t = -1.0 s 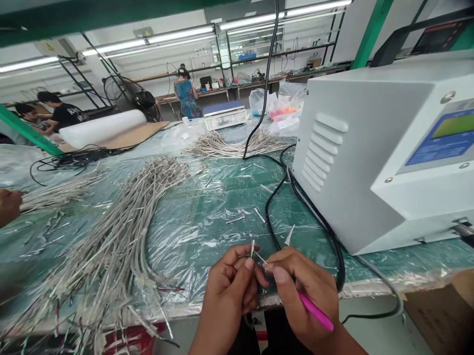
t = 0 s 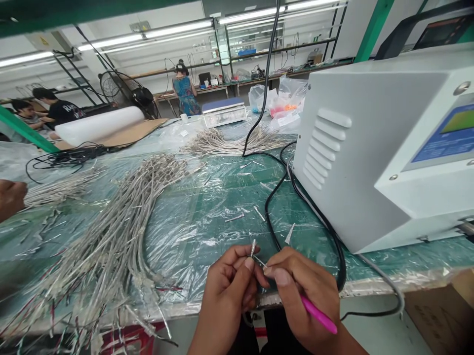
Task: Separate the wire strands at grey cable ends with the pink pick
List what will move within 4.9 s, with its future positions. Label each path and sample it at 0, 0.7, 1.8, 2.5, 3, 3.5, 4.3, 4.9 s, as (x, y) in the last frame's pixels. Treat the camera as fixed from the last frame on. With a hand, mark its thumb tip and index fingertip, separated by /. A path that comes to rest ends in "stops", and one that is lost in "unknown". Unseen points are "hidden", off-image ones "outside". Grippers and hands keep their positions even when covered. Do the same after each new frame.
pink-handled pick: (304, 300) (301, 289) (310, 306) (303, 288) (314, 307) (312, 302) (292, 288) (318, 311)
left hand: (256, 257)/(260, 253) (257, 254)/(265, 254) (252, 255)/(254, 248) (253, 260)/(252, 257) (253, 259)/(248, 252) (251, 259)/(247, 253) (256, 263)/(250, 252) (258, 255)/(256, 261)
right hand: (280, 272)/(271, 285) (279, 259)/(269, 270) (288, 281)/(276, 285) (282, 261)/(271, 268) (291, 285)/(279, 289) (289, 276)/(276, 282) (273, 262)/(270, 279) (297, 285)/(279, 291)

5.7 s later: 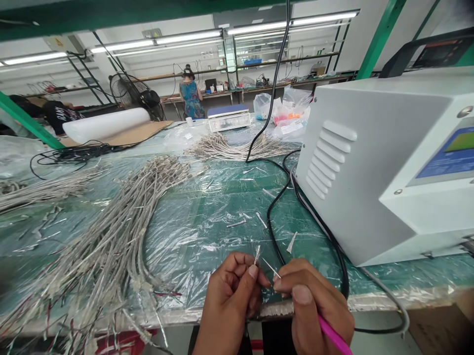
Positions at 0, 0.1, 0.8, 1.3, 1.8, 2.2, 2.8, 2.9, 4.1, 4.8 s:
pink-handled pick: (318, 319) (313, 316) (306, 317) (304, 313) (305, 313) (302, 304) (302, 314) (301, 312) (307, 317) (298, 297)
right hand: (295, 287)/(279, 294) (290, 286)/(275, 292) (285, 287)/(270, 288) (283, 287)/(273, 290) (282, 284)/(271, 292) (281, 270)/(271, 282) (280, 290)/(270, 298) (280, 290)/(270, 299) (286, 289)/(272, 298) (279, 272)/(272, 289)

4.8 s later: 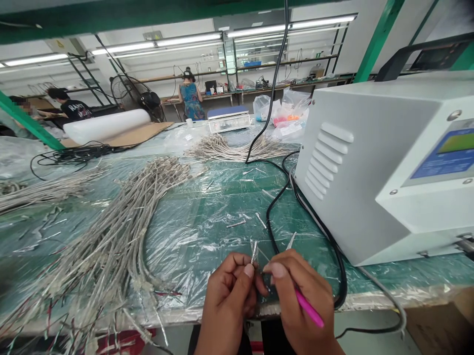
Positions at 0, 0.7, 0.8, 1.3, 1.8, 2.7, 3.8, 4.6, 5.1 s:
pink-handled pick: (298, 295) (303, 306) (295, 306) (310, 319) (302, 311) (301, 309) (300, 309) (306, 311) (303, 314)
right hand: (279, 271)/(272, 287) (281, 282)/(270, 290) (272, 284)/(262, 291) (289, 290)/(277, 291) (281, 284)/(270, 291) (282, 278)/(271, 290) (280, 278)/(269, 290) (284, 282)/(273, 292) (281, 285)/(270, 297)

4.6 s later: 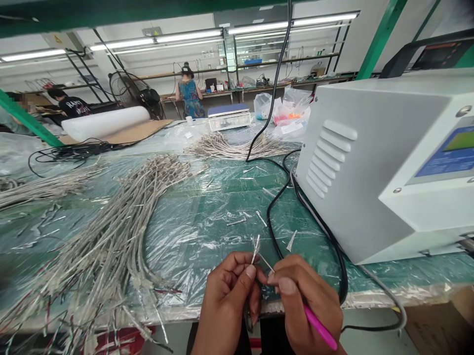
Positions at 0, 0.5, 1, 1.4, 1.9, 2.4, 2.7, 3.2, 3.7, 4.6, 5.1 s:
pink-handled pick: (307, 310) (303, 313) (301, 305) (311, 286) (306, 313) (304, 309) (303, 297) (312, 288) (308, 315) stops
right hand: (284, 280)/(273, 290) (281, 283)/(270, 296) (281, 272)/(271, 283) (294, 259)/(284, 266) (282, 283)/(271, 296) (281, 280)/(269, 289) (284, 267)/(272, 280) (295, 259)/(282, 266) (284, 284)/(273, 297) (286, 279)/(276, 288) (287, 281)/(273, 289)

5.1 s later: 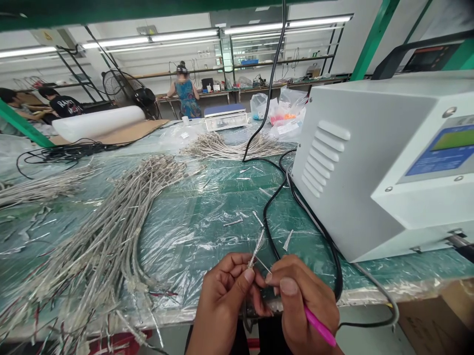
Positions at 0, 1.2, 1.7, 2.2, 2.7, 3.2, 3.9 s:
pink-handled pick: (305, 311) (311, 318) (310, 313) (306, 291) (314, 321) (312, 302) (310, 317)
left hand: (258, 268)/(258, 262) (259, 270)/(260, 266) (261, 271)/(259, 267) (259, 275)/(259, 272) stops
right hand: (284, 281)/(269, 289) (289, 287)/(275, 298) (288, 281)/(272, 292) (292, 259)/(277, 269) (293, 290)/(278, 304) (293, 267)/(278, 281) (285, 286)/(272, 301)

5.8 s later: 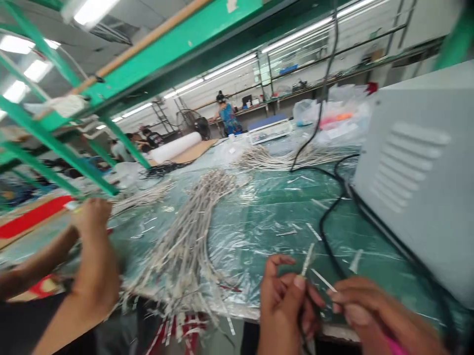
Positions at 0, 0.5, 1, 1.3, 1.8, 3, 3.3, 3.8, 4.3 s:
pink-handled pick: (379, 330) (381, 337) (388, 336) (389, 330) (392, 328) (363, 325) (405, 344) outside outside
grey cable with frayed end: (302, 276) (306, 276) (309, 279) (313, 285) (319, 287) (328, 290) (323, 289) (318, 287) (319, 287)
left hand: (303, 273)/(297, 268) (306, 275)/(300, 272) (312, 279)/(299, 273) (316, 286)/(308, 282) (325, 294)/(331, 284) (333, 300)/(336, 304) (334, 293)/(318, 286) (325, 288)/(302, 273) (323, 286)/(302, 274)
right hand: (343, 303)/(336, 303) (347, 307)/(343, 320) (350, 298)/(343, 312) (354, 291)/(344, 303) (356, 288)/(348, 301) (336, 291)/(332, 308) (367, 301)/(350, 304) (400, 326)/(365, 326) (378, 314)/(356, 319)

